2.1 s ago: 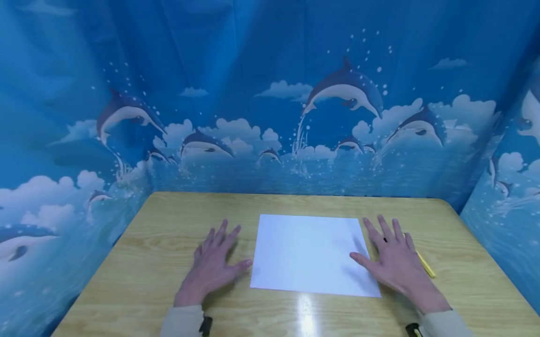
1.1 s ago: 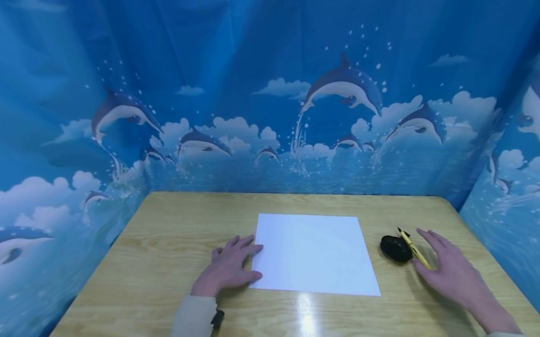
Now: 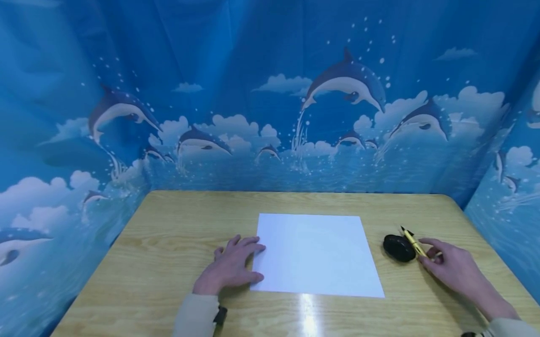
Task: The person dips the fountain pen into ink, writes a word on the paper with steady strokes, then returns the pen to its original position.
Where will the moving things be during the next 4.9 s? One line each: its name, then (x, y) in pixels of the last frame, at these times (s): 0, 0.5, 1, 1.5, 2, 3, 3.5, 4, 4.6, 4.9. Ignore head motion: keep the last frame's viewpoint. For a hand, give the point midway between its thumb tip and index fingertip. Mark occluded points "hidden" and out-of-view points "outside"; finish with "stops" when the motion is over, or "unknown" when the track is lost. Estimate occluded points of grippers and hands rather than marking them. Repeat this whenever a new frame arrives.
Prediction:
right hand: (420, 251) (420, 249) (424, 247) (426, 247) (425, 251) (418, 255) (420, 252) (411, 250) (409, 248) (406, 247)

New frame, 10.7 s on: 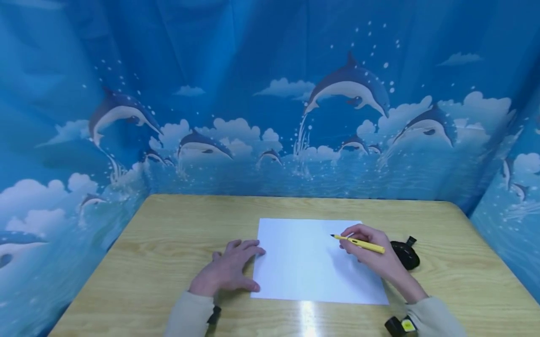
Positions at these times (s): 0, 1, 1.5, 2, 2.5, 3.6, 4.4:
yellow fountain pen: (359, 242) (324, 239) (307, 236) (295, 234) (286, 235) stops
right hand: (340, 240) (309, 240) (293, 237) (281, 237) (273, 238) stops

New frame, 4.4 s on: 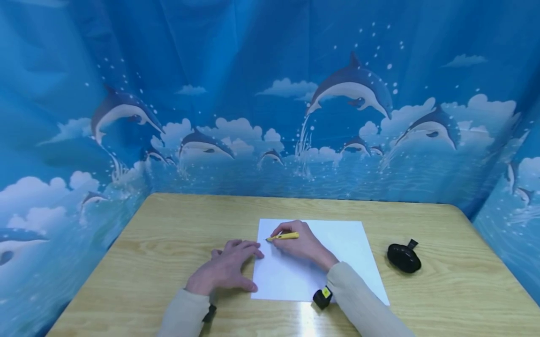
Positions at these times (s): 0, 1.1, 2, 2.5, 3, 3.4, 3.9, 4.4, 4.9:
yellow fountain pen: (284, 237) (290, 236) (298, 237) (304, 237) (306, 237) (309, 237) (312, 238) (317, 239) (319, 239)
right hand: (271, 241) (278, 241) (286, 241) (292, 241) (294, 241) (297, 241) (300, 242) (304, 242) (306, 242)

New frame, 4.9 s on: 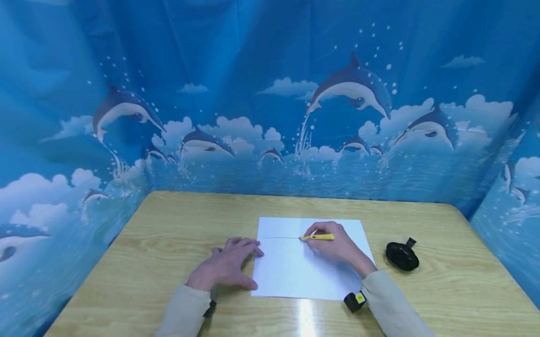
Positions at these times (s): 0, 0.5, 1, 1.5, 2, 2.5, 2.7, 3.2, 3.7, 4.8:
yellow fountain pen: (318, 237) (320, 238) (325, 238) (328, 239) (334, 239) (338, 240) (340, 240) (345, 241) (348, 242) (355, 242)
right hand: (306, 240) (307, 241) (313, 241) (317, 241) (322, 242) (326, 243) (327, 242) (331, 243) (335, 243) (342, 243)

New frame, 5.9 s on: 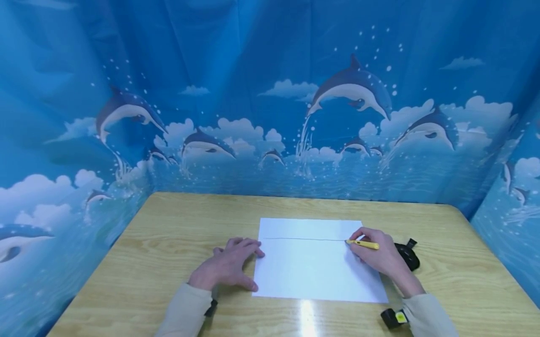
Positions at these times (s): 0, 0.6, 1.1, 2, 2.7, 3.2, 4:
yellow fountain pen: (363, 243) (366, 244) (369, 244) (374, 244) (374, 240) (348, 229) (332, 222)
right hand: (349, 244) (353, 244) (357, 245) (363, 246) (360, 239) (332, 228) (319, 223)

